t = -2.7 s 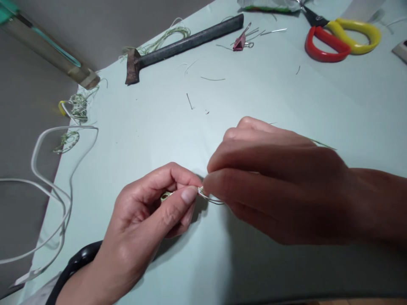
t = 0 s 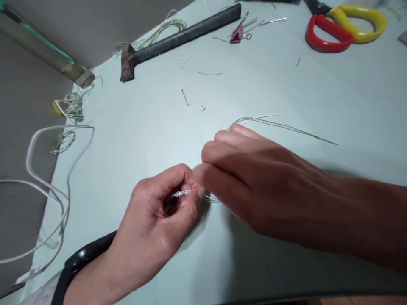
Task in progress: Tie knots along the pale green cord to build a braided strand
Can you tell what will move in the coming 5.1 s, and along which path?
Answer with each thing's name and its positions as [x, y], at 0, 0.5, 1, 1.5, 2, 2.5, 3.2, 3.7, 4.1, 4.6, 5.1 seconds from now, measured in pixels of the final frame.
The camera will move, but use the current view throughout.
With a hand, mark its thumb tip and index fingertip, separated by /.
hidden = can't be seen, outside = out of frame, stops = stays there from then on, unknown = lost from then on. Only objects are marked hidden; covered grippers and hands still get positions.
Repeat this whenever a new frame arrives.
pale green and white braided cord: [200, 190] [201, 190] [191, 180] [193, 184] [192, 184] [193, 181] [191, 185] [193, 183] [191, 183] [191, 179] [194, 176]
left hand: [203, 189]/[186, 209] [204, 186]/[199, 197] [194, 172]/[190, 193] [191, 179]/[189, 199] [201, 176]/[198, 194] [195, 172]/[191, 190] [188, 183]/[191, 193] [192, 186]/[196, 196] [186, 188]/[193, 193] [185, 179]/[187, 193] [193, 172]/[190, 184]
right hand: [208, 166]/[227, 198] [210, 165]/[228, 201] [207, 173]/[204, 184] [213, 170]/[208, 184] [211, 170]/[210, 193] [214, 175]/[210, 189] [216, 178]/[207, 191] [219, 178]/[215, 195] [207, 178]/[210, 201] [208, 170]/[229, 205] [211, 165]/[226, 191]

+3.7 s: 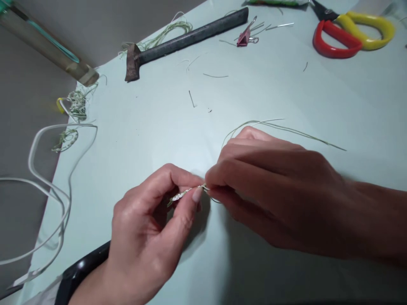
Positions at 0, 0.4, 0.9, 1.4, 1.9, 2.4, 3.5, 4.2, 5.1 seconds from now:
pale green and white braided cord: [203, 187] [201, 186] [202, 183] [204, 180] [206, 188] [209, 190] [211, 199] [199, 184] [182, 225]
left hand: [202, 189]/[207, 201] [195, 192]/[203, 197] [197, 183]/[197, 197] [203, 176]/[199, 187] [201, 184]/[203, 191] [203, 189]/[204, 191] [204, 194]/[212, 208] [195, 177]/[192, 189] [184, 217]/[180, 247]
right hand: [229, 182]/[225, 200] [220, 183]/[221, 206] [221, 174]/[242, 211] [222, 169]/[236, 196] [212, 175]/[214, 183] [214, 186]/[212, 198] [216, 196]/[225, 201] [242, 187]/[249, 190] [239, 79]/[236, 74]

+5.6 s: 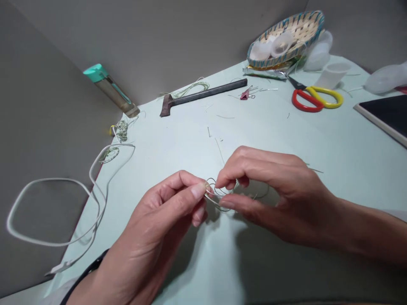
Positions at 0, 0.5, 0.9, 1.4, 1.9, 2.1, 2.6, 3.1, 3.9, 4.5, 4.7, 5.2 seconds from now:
pale green and white braided cord: [209, 188] [211, 188] [210, 187] [210, 188] [209, 185] [208, 184] [213, 186] [217, 188] [216, 189] [213, 187] stops
left hand: [209, 181]/[205, 210] [211, 183]/[205, 208] [211, 181]/[208, 203] [210, 180]/[210, 199] [209, 179]/[205, 194] [208, 179]/[205, 193] [212, 181]/[209, 202] [216, 185]/[217, 204] [218, 186]/[215, 195] [214, 182]/[211, 195] [215, 182]/[213, 193] [212, 183]/[218, 202]
right hand: [217, 200]/[218, 192] [213, 208]/[220, 195] [227, 190]/[229, 200] [219, 197]/[219, 203] [221, 196]/[217, 204] [225, 193]/[220, 200] [223, 188]/[228, 193] [215, 184]/[220, 189] [215, 195]/[219, 200] [214, 196]/[228, 204] [221, 187]/[233, 201] [238, 193]/[256, 206]

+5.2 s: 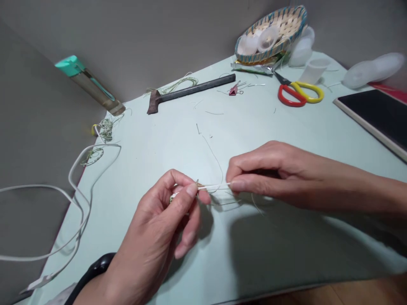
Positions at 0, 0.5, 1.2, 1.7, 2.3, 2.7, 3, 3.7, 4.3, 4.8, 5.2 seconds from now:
pale green and white braided cord: [200, 186] [216, 200] [208, 191] [210, 193] [212, 193] [213, 193] [215, 192] [216, 189] stops
left hand: [200, 182]/[206, 201] [217, 194]/[213, 212] [210, 185]/[208, 208] [211, 189]/[212, 204] [209, 186]/[210, 200] [206, 181]/[214, 192] [200, 173]/[213, 190] [218, 189]/[224, 195] [218, 189]/[217, 203] [216, 188]/[213, 204] [217, 185]/[212, 200]
right hand: [225, 190]/[244, 202] [334, 140]/[323, 149] [206, 197]/[218, 212] [220, 196]/[220, 207] [217, 196]/[218, 207] [220, 199]/[225, 206] [222, 198]/[225, 201] [223, 198]/[229, 201] [221, 195]/[221, 205] [222, 189]/[231, 201] [218, 186]/[227, 202]

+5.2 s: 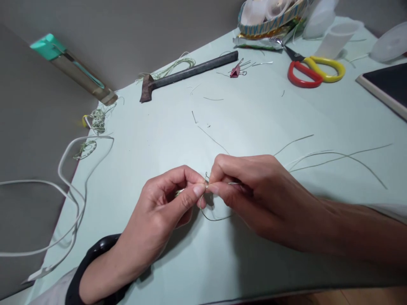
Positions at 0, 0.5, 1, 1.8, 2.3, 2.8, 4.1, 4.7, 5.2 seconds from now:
pale green and white braided cord: [206, 186] [207, 187] [203, 185] [203, 181] [201, 179] [201, 183] [204, 182] [207, 181] [215, 192]
left hand: [211, 182]/[206, 199] [208, 183]/[205, 198] [205, 180]/[199, 199] [207, 177]/[200, 196] [204, 174]/[199, 192] [208, 181]/[205, 194] [203, 182]/[205, 195] [197, 191]/[209, 188] [192, 222]/[226, 190]
right hand: [212, 184]/[222, 202] [206, 176]/[196, 176] [234, 150]/[251, 175] [215, 215]/[219, 220] [228, 206]/[224, 221] [221, 197]/[215, 211] [214, 180]/[211, 190] [204, 174]/[215, 183] [207, 191]/[221, 192]

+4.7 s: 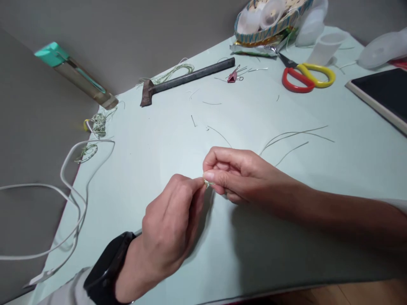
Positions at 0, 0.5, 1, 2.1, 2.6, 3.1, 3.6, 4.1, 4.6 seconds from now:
pale green and white braided cord: [207, 183] [214, 193] [224, 200] [202, 183] [196, 176] [199, 178] [206, 185] [202, 186] [206, 187]
left hand: [197, 192]/[209, 189] [193, 223]/[224, 191] unknown
right hand: [204, 176]/[214, 185] [207, 192]/[220, 193] [213, 197]/[223, 210] [217, 184]/[218, 198] [218, 214]/[225, 228] [290, 294]/[333, 256] [216, 188]/[217, 196] [222, 175]/[230, 196] [212, 184]/[219, 198]

